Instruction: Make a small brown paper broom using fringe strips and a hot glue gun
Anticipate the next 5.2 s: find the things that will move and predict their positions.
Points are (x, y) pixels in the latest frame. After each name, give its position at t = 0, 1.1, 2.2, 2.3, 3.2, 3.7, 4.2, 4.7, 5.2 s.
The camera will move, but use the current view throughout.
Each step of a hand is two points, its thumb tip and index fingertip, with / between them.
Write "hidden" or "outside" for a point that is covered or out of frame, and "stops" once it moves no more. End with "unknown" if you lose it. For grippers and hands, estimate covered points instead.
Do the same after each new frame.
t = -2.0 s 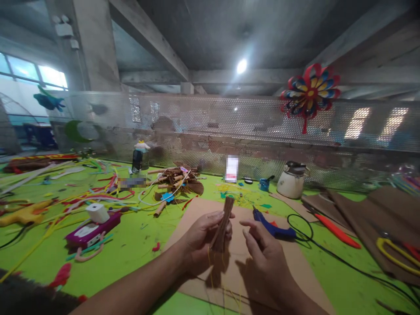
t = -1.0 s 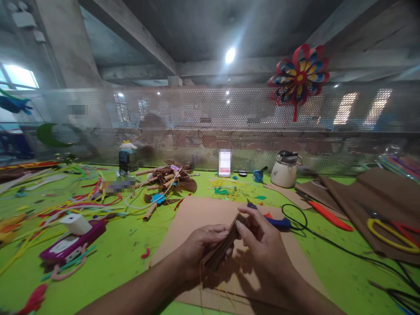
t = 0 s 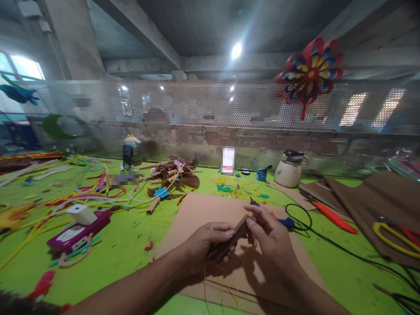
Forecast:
brown folded paper bundle with yellow string: (230, 239) (237, 238) (234, 236) (231, 236) (231, 242) (239, 234) (242, 229) (243, 238) (242, 240)
left hand: (236, 235)/(244, 237) (237, 230)/(242, 254) (231, 224)/(245, 243) (229, 221)/(243, 244) (235, 233)/(239, 248) (239, 237)/(240, 245) (235, 235)/(240, 241) (237, 237)/(249, 256) (241, 235)/(251, 246)
right hand: (247, 219)/(244, 210) (242, 228)/(240, 221) (249, 213)/(245, 226) (249, 213)/(247, 228) (242, 230)/(237, 221) (247, 218)/(247, 212) (256, 208)/(253, 206) (252, 217)/(250, 216) (247, 220)/(253, 228)

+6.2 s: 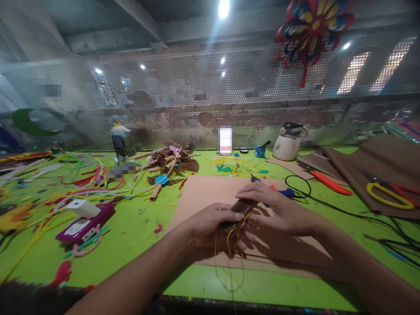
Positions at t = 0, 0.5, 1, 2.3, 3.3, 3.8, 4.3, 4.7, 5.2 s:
brown folded paper bundle with yellow string: (239, 215) (235, 196) (231, 193) (248, 219) (238, 210) (229, 205) (226, 200) stops
blue hot glue gun: (269, 188) (269, 188) (269, 188) (269, 188) (269, 188) (260, 193) (270, 188) (266, 210) (264, 212)
right hand: (251, 216)/(237, 200) (250, 202)/(252, 205) (238, 209)/(241, 210) (252, 204)/(247, 208) (252, 208)/(244, 208) (274, 196)/(265, 194) (274, 199)/(267, 189) (267, 208)/(268, 219) (264, 210)/(267, 220)

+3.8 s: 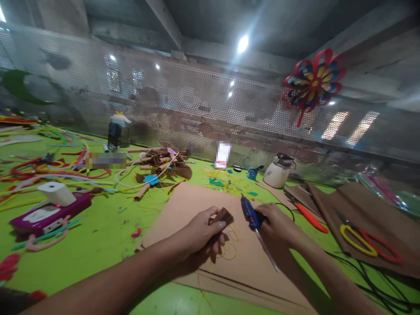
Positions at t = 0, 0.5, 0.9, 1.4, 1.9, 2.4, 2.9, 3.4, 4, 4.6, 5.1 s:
blue hot glue gun: (251, 214) (264, 211) (260, 232) (257, 234) (258, 233) (256, 231) stops
right hand: (263, 220)/(254, 216) (264, 223)/(258, 212) (257, 231)/(256, 243) (253, 233)/(255, 244) (255, 230)/(256, 244) (257, 230)/(254, 242) unknown

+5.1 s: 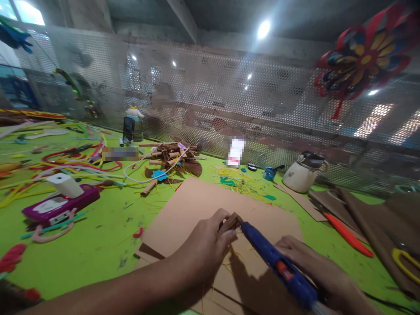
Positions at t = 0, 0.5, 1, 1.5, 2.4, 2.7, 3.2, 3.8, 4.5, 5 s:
blue hot glue gun: (277, 262) (276, 262) (286, 220) (277, 217) (278, 237) (278, 236) (278, 236) (278, 237) (288, 219) (269, 226)
right hand: (272, 250)/(271, 268) (273, 246)/(273, 265) (288, 234)/(280, 218) (284, 228)/(274, 213) (283, 253)/(282, 260) (283, 253)/(278, 252) (284, 251)/(284, 258) (284, 253)/(284, 261) (287, 230)/(284, 227) (280, 229)/(271, 217)

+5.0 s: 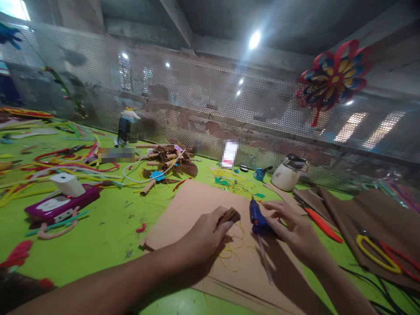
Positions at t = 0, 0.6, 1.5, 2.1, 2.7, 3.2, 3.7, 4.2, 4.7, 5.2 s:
brown folded paper bundle with yellow string: (228, 218) (229, 225) (234, 228) (234, 225) (231, 228) (229, 234) (214, 225) (223, 231) (211, 226) (217, 235)
left hand: (232, 225)/(237, 226) (235, 231)/(236, 234) (241, 229)/(237, 239) (239, 226)/(234, 236) (236, 226)/(235, 235) (238, 227)/(234, 242) (227, 211)/(227, 218) (240, 215)/(238, 227) (224, 208)/(229, 219) (234, 230)/(237, 230)
right hand: (267, 219)/(260, 210) (234, 215)/(242, 232) (240, 222)/(245, 236) (242, 222)/(238, 230) (233, 221)/(239, 234) (249, 213)/(250, 228) (261, 204)/(263, 217) (257, 209)/(254, 208) (226, 201)/(225, 204) (236, 205)/(234, 201)

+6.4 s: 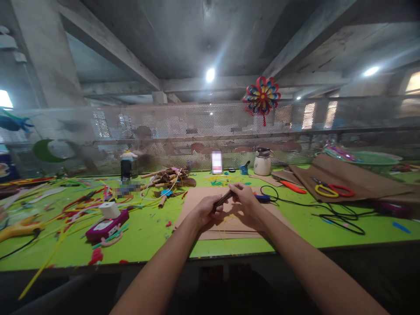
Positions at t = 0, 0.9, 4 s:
right hand: (229, 186)/(229, 186) (231, 184)/(230, 184) (224, 194)/(232, 176)

